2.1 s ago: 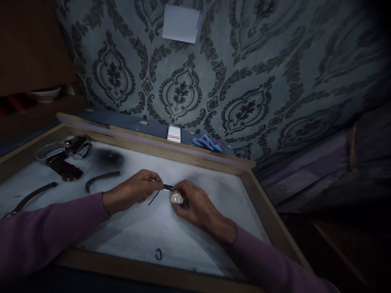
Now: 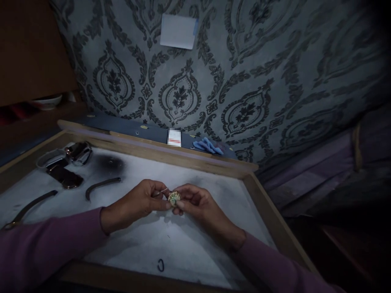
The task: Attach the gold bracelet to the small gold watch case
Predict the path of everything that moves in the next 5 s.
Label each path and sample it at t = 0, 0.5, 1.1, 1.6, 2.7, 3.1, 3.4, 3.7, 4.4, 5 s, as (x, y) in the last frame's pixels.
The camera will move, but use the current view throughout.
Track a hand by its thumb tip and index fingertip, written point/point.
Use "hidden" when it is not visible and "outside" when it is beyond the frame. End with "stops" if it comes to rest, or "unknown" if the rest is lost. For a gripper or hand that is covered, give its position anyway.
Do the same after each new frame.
small gold watch case: (174, 198) (188, 184) (193, 186) (186, 195) (183, 193) (181, 192) (181, 192) (180, 192) (179, 197) (180, 200)
thin silver spring bar tool: (162, 191) (149, 174) (150, 183) (164, 195) (166, 195) (166, 193) (165, 193) (165, 192) (164, 191) (163, 197)
left hand: (180, 206)/(172, 202) (164, 177)/(161, 181) (156, 188)/(156, 192) (175, 203)/(170, 208) (183, 204)/(174, 206) (182, 203)/(175, 204) (182, 202)/(174, 203) (178, 199)/(172, 200) (182, 201)/(171, 201) (177, 204)/(174, 204)
right hand: (175, 202)/(173, 195) (189, 183)/(190, 180) (195, 185)/(194, 182) (189, 191)/(189, 189) (186, 196)/(184, 186) (185, 200)/(182, 186) (184, 198)/(182, 186) (185, 201)/(182, 185) (179, 204)/(177, 186) (181, 206)/(178, 183)

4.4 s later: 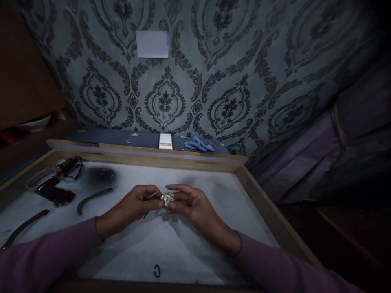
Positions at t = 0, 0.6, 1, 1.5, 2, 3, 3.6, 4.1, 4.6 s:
small gold watch case: (167, 199) (168, 201) (170, 204) (171, 201) (170, 200) (168, 208) (168, 207) (168, 210) (167, 213)
thin silver spring bar tool: (153, 195) (152, 201) (153, 201) (155, 201) (159, 203) (157, 208) (157, 207) (110, 182) (128, 189)
left hand: (170, 201)/(162, 204) (166, 206)/(165, 206) (167, 207)/(169, 207) (169, 207)/(167, 208) (161, 203)/(163, 215) (160, 208)/(160, 220) (158, 207)/(157, 219) (115, 181)/(113, 187) (128, 187)/(129, 193)
right hand: (166, 205)/(165, 188) (169, 207)/(163, 184) (172, 210)/(164, 187) (169, 207)/(163, 198) (173, 205)/(163, 200) (166, 212)/(162, 210) (165, 213)/(162, 210) (162, 205)/(164, 214) (160, 212)/(163, 214)

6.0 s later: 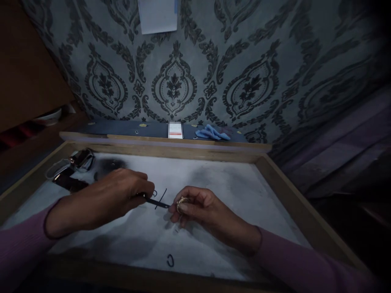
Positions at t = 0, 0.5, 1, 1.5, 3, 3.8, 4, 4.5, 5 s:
small gold watch case: (181, 203) (181, 203) (178, 202) (177, 204) (176, 204) (174, 199) (175, 199) (175, 199) (176, 203)
flat black blade: (155, 203) (151, 208) (164, 203) (166, 205) hidden (149, 204) (145, 206) (115, 215) (115, 215)
left hand: (143, 195)/(140, 204) (167, 189)/(162, 197) (158, 207)/(161, 216) (156, 206)/(162, 214) (152, 211)/(163, 215) (150, 204)/(151, 211) (147, 198)/(147, 201) (132, 183)/(132, 189) (133, 185)/(137, 193)
right hand: (177, 205)/(176, 206) (175, 206)/(175, 206) (172, 206)/(167, 206) (169, 206)/(163, 206) (168, 206)/(162, 209) (169, 202)/(166, 201) (169, 201)/(167, 200) (168, 202)/(172, 202) (171, 207)/(172, 204)

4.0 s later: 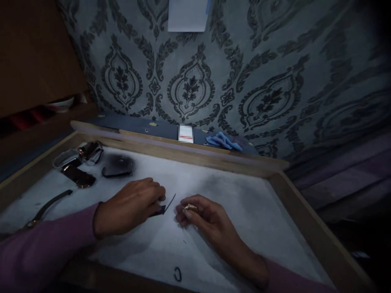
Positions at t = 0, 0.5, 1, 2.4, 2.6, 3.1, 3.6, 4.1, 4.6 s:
small gold watch case: (189, 208) (191, 209) (195, 214) stops
thin silver spring bar tool: (144, 187) (145, 187) hidden (181, 216) stops
flat black blade: (157, 212) (125, 218) (125, 218) (125, 218) (125, 218) (125, 218) (125, 218) (125, 218) hidden
left hand: (156, 201)/(155, 205) (141, 183)/(140, 190) (143, 186)/(147, 195) (174, 225)/(177, 230) (175, 225)/(176, 230) (177, 222)/(178, 231) (178, 222)/(181, 227) (180, 222)/(184, 225) (182, 222)/(184, 230)
right hand: (183, 209)/(180, 208) (184, 211)/(186, 211) (190, 219)/(190, 215) (187, 217)/(183, 211) stops

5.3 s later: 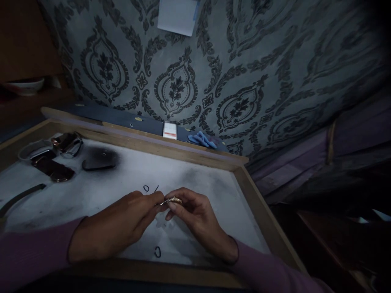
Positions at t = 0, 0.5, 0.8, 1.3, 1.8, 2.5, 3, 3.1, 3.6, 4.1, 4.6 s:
left hand: (160, 207)/(167, 211) (157, 208)/(161, 215) (157, 206)/(164, 213) (159, 205)/(169, 212) (162, 205)/(162, 221) (162, 202)/(163, 220) (162, 204)/(163, 220) (162, 204)/(163, 220) (161, 204)/(162, 221) (161, 205)/(161, 218) (162, 198)/(160, 214)

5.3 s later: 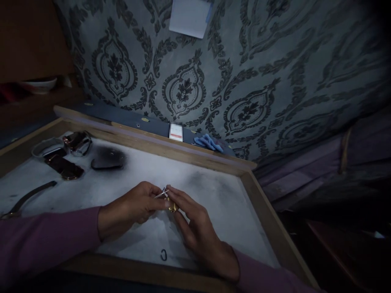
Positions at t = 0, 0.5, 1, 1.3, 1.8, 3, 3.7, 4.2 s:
small gold watch case: (172, 205) (170, 213) (177, 196) (176, 196) (175, 198) (173, 200) stops
thin silver spring bar tool: (161, 194) (161, 193) (168, 193) (168, 194) (168, 196) (166, 200) stops
left hand: (181, 202)/(166, 204) (176, 200)/(166, 205) (167, 197)/(165, 206) (167, 196)/(166, 205) (166, 199)/(168, 208) (164, 201)/(162, 211) (159, 205)/(161, 212) (160, 203)/(160, 213)
right hand: (173, 212)/(165, 191) (168, 209)/(163, 194) (172, 198)/(167, 191) (172, 196)/(165, 191) (171, 198)/(163, 194) (168, 201)/(161, 199) stops

